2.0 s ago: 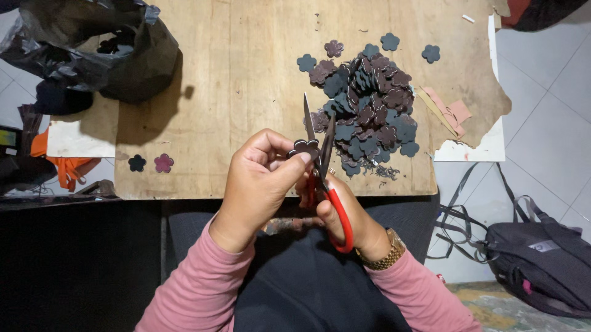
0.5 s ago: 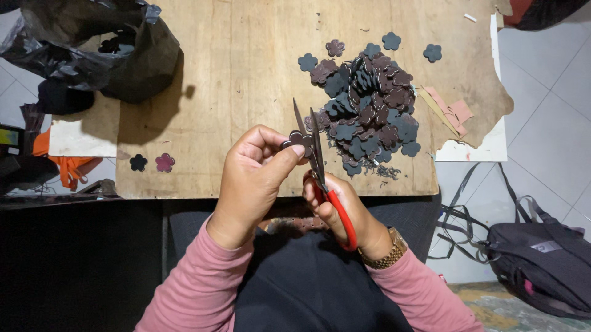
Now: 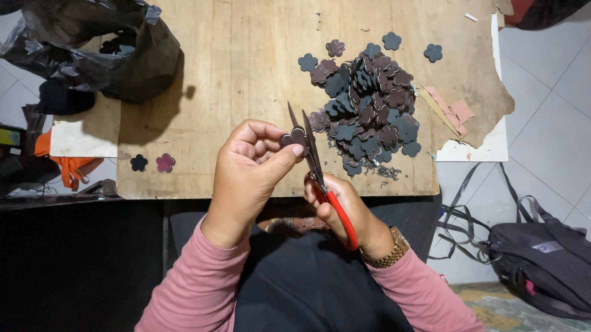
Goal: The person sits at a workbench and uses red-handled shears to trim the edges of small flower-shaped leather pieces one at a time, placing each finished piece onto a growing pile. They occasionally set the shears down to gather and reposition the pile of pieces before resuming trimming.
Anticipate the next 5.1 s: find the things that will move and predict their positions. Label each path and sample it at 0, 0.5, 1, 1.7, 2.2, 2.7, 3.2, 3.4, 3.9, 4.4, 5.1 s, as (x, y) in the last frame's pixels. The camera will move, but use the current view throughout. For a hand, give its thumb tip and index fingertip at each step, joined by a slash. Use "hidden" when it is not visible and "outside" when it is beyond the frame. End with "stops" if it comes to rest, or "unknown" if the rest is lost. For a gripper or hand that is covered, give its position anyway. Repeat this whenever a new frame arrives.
red-handled shears: (318, 181) (327, 177) (341, 174) (412, 202) (400, 188) (382, 219) (336, 249) (331, 247) (343, 246) (348, 246) (349, 243)
dark brown leather flower piece: (295, 141) (307, 137) (318, 135) (389, 191) (350, 160) (356, 183) (316, 222) (309, 214) (327, 213) (331, 211) (328, 207)
left hand: (297, 149)/(285, 136) (303, 143)/(290, 126) (313, 142)/(302, 125) (390, 207)/(378, 176) (353, 160)/(352, 154) (360, 189)/(359, 186) (321, 222)/(318, 219) (312, 217)/(307, 218) (330, 217)/(326, 216) (332, 213)/(331, 216) (332, 211)/(328, 212)
right hand: (325, 212)/(310, 199) (333, 208)/(321, 198) (353, 205)/(326, 195) (418, 223)/(383, 214) (401, 203)/(377, 201) (393, 271)/(349, 218) (334, 314)/(305, 231) (329, 312)/(300, 230) (345, 305)/(312, 237) (352, 307)/(309, 234) (364, 303)/(330, 257)

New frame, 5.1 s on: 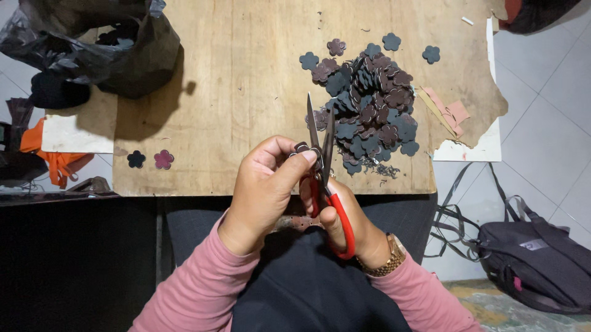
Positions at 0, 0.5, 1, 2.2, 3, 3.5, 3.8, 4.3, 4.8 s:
dark brown leather flower piece: (307, 152) (300, 151) (293, 148) (295, 144) (295, 138) (294, 134) (298, 139) stops
left hand: (309, 155)/(307, 158) (305, 154)/(304, 151) (300, 151)/(299, 150) (298, 148)/(300, 146) (297, 142)/(288, 129) (295, 141)/(282, 123) (299, 146)/(284, 126) (303, 148)/(286, 129) (299, 147)/(279, 123)

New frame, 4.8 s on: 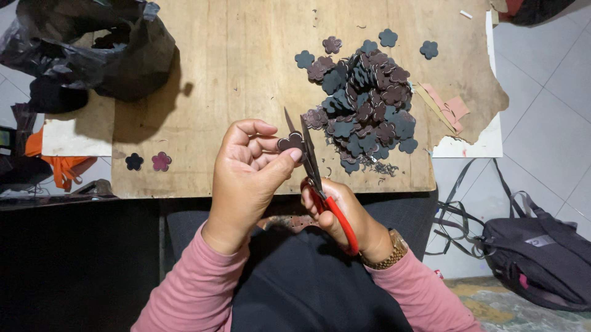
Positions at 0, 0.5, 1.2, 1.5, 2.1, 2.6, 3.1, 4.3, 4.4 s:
dark brown leather flower piece: (293, 146) (293, 145) (299, 155) (307, 162) (305, 157) (298, 159) (296, 165) stops
left hand: (293, 152)/(273, 129) (290, 152)/(270, 127) (299, 161)/(292, 147) (306, 165)/(299, 164) (299, 159)/(300, 155) (296, 158)/(297, 156) (296, 163)/(296, 160) (296, 164)/(296, 166) (296, 163)/(296, 165)
right hand: (327, 220)/(308, 206) (324, 220)/(310, 209) (329, 225)/(299, 201) (335, 223)/(298, 194) (332, 219)/(305, 199) (321, 219)/(299, 197) (316, 225)/(296, 195) (322, 222)/(300, 202) (323, 221)/(301, 202)

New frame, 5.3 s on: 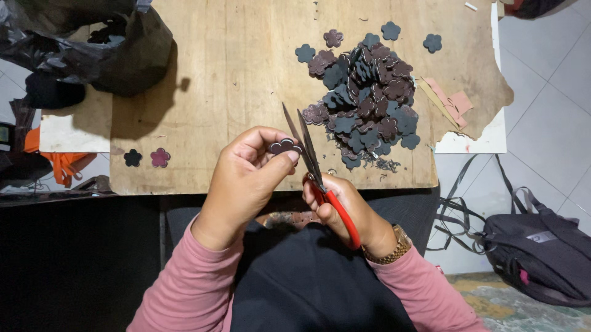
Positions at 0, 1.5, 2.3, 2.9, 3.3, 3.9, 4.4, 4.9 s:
red-handled shears: (317, 180) (316, 181) (318, 178) (317, 179) (316, 181) (315, 185) (312, 189) (309, 189)
dark brown leather flower piece: (285, 149) (290, 146) (296, 145) (295, 144) (292, 144) (287, 147) (284, 153) (284, 154)
left hand: (293, 155)/(293, 144) (291, 151)/(283, 143) (297, 150)/(287, 145) (296, 150)/(286, 143) (294, 149)/(285, 140) (288, 152)/(280, 139) (281, 157)/(265, 139) (283, 161)/(267, 141)
right hand: (325, 213)/(308, 200) (324, 216)/(303, 199) (323, 214)/(300, 194) (323, 213)/(306, 200) (324, 215)/(310, 204) (323, 217)/(309, 206) (319, 222)/(315, 210) (321, 229)/(305, 209)

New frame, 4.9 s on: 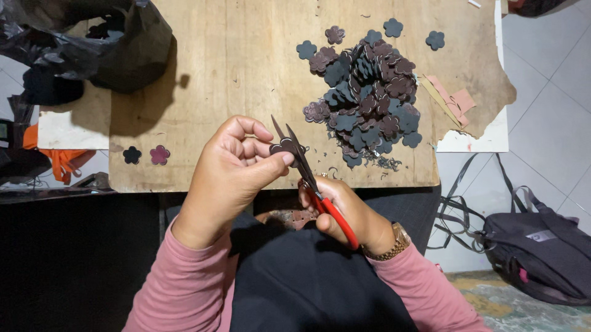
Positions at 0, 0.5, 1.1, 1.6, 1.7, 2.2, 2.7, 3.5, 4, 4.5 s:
red-handled shears: (312, 186) (324, 179) (372, 164) (418, 147) (398, 147) (304, 178) (310, 174) (333, 151) (355, 136) (337, 160)
dark brown leather flower piece: (286, 150) (286, 145) (312, 168) (302, 150) (299, 145) (281, 146) (285, 148) (293, 146) (298, 143) (304, 150)
left hand: (285, 157)/(269, 137) (282, 151)/(273, 130) (309, 172)/(310, 163) (297, 155)/(293, 145) (296, 151)/(294, 137) (284, 147)/(276, 144) (287, 151)/(278, 148) (287, 149)/(297, 134) (286, 144)/(301, 114) (295, 150)/(302, 138)
right hand: (324, 227)/(308, 207) (341, 215)/(306, 200) (325, 185)/(333, 171) (362, 155)/(370, 147) (352, 160)/(359, 153) (297, 205)/(286, 181) (307, 200)/(298, 188) (340, 166)/(318, 171) (366, 145)/(338, 156) (340, 185)/(318, 174)

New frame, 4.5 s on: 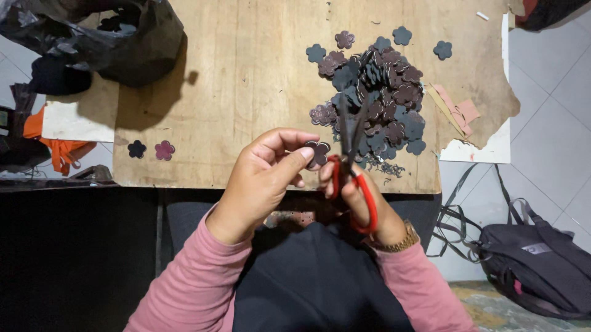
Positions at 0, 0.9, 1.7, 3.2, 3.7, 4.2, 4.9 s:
red-handled shears: (347, 164) (335, 188) (339, 187) (341, 183) (340, 182) (338, 178) (342, 176)
dark brown leather flower piece: (316, 153) (316, 160) (323, 164) (329, 163) (330, 161) (332, 157) (337, 156)
left hand: (308, 153)/(315, 141) (312, 161)/(300, 129) (318, 164)/(310, 160) (324, 165)/(321, 162) (327, 163)/(322, 160) (328, 159)/(320, 157) (334, 157)/(327, 156)
right hand: (350, 190)/(326, 177) (342, 224)/(300, 179) (348, 224)/(313, 189) (355, 217)/(317, 194) (349, 215)/(321, 196) (340, 211)/(317, 194) (336, 205)/(316, 187)

